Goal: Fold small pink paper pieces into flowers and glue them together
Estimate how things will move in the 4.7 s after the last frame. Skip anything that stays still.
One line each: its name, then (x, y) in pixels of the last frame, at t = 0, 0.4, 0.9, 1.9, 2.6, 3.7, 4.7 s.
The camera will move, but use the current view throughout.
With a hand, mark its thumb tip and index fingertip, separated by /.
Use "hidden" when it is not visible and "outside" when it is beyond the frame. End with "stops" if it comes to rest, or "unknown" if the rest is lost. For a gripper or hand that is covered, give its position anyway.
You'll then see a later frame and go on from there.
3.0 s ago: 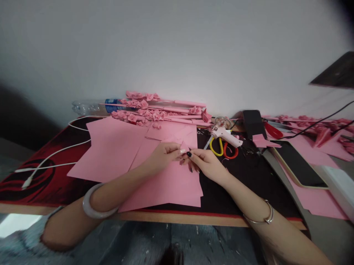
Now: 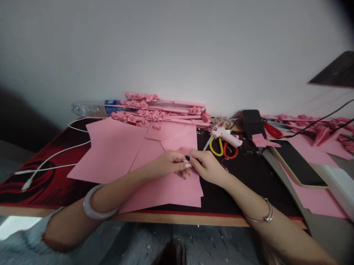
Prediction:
small folded pink paper piece: (186, 161) (187, 159) (186, 154) (187, 155) (187, 154) (187, 153) (184, 149)
left hand: (193, 166)/(190, 173) (191, 161)/(191, 168) (186, 157)/(189, 151) (185, 157)/(185, 162) (188, 156)/(190, 162) (188, 157)/(190, 161) (186, 149)/(187, 154)
right hand: (190, 158)/(196, 168) (191, 156)/(195, 164) (191, 155)/(194, 160) (196, 154)/(188, 152) (192, 156)/(186, 151) (195, 153)/(186, 149) (194, 158)/(183, 149)

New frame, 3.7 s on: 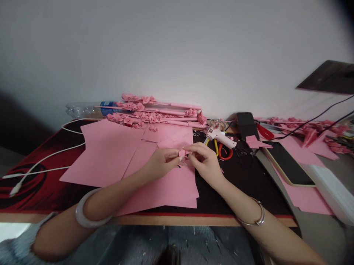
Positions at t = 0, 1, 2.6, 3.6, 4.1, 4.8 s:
small folded pink paper piece: (183, 155) (180, 151) (183, 158) (177, 150) (176, 149) (180, 152)
left hand: (184, 159)/(186, 162) (182, 151)/(183, 155) (186, 156)/(184, 163) (181, 147)/(180, 157) (181, 145)/(180, 156) (181, 149)/(181, 158)
right hand: (190, 154)/(182, 150) (189, 159)/(179, 150) (193, 151)/(189, 152) unknown

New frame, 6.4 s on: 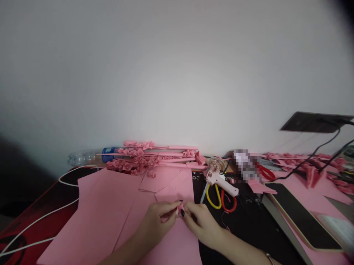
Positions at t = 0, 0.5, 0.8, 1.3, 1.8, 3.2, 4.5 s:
left hand: (177, 213)/(185, 204) (176, 210)/(183, 206) (178, 209)/(183, 208) (179, 204)/(177, 226) (182, 209)/(178, 229) (180, 208)/(178, 224) (180, 207)/(183, 216)
right hand: (185, 214)/(190, 221) (184, 216)/(188, 224) (185, 213)/(190, 222) (185, 216)/(187, 227) (186, 216)/(188, 226) (188, 207)/(190, 219) (186, 208)/(190, 216)

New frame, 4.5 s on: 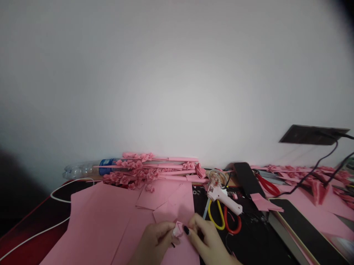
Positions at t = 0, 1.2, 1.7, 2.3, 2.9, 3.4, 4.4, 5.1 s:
small folded pink paper piece: (179, 228) (179, 226) (179, 225) (181, 228) (179, 232) (175, 227) (180, 238) (182, 224)
left hand: (179, 227)/(183, 239) (179, 229)/(182, 239) (181, 226)/(185, 233) (183, 233)/(184, 243) (183, 228)/(185, 238) (177, 220)/(181, 226) (186, 235)/(180, 241) (177, 226)/(180, 221)
right hand: (186, 229)/(191, 238) (188, 232)/(178, 225) (188, 231)/(177, 224) (189, 230)/(179, 225) (187, 230)/(178, 228) (190, 240)/(175, 221) (183, 230)/(191, 245) (187, 225)/(192, 240)

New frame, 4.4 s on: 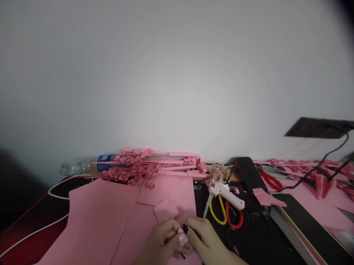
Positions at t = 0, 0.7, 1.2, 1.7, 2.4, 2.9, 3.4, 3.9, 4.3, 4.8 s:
small folded pink paper piece: (182, 235) (184, 220) (182, 224) (181, 225) (180, 227) stops
left hand: (188, 232)/(182, 237) (179, 223)/(181, 217) (182, 227)/(185, 220) (181, 229)/(184, 216) (174, 229)/(182, 220) (176, 226)/(180, 231) (176, 217)/(177, 232) (179, 223)/(179, 243) (181, 223)/(179, 246) (184, 229)/(180, 247)
right hand: (185, 227)/(193, 241) (189, 222)/(193, 236) (187, 232)/(192, 242) (187, 234)/(192, 244) (187, 236)/(191, 245) (185, 236)/(193, 246) (186, 227)/(188, 240) (185, 232)/(187, 244) stops

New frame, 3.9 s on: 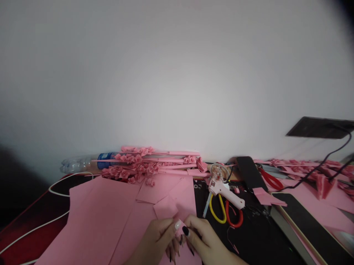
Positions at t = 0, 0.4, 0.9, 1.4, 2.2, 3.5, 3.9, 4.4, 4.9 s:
small folded pink paper piece: (180, 227) (180, 228) (180, 226) (180, 227) (181, 225) (180, 229) (181, 232) (182, 234) (182, 237)
left hand: (179, 221)/(179, 241) (180, 221)/(178, 244) (184, 227)/(180, 245) (183, 226)/(183, 245) (183, 225)/(183, 236) (184, 230)/(183, 227) (184, 230)/(183, 233) (186, 234)/(186, 236) (189, 241)/(182, 239)
right hand: (184, 230)/(186, 242) (184, 230)/(185, 242) (184, 229)/(185, 242) (184, 229)/(187, 243) (184, 233)/(188, 227) (184, 227)/(189, 232) stops

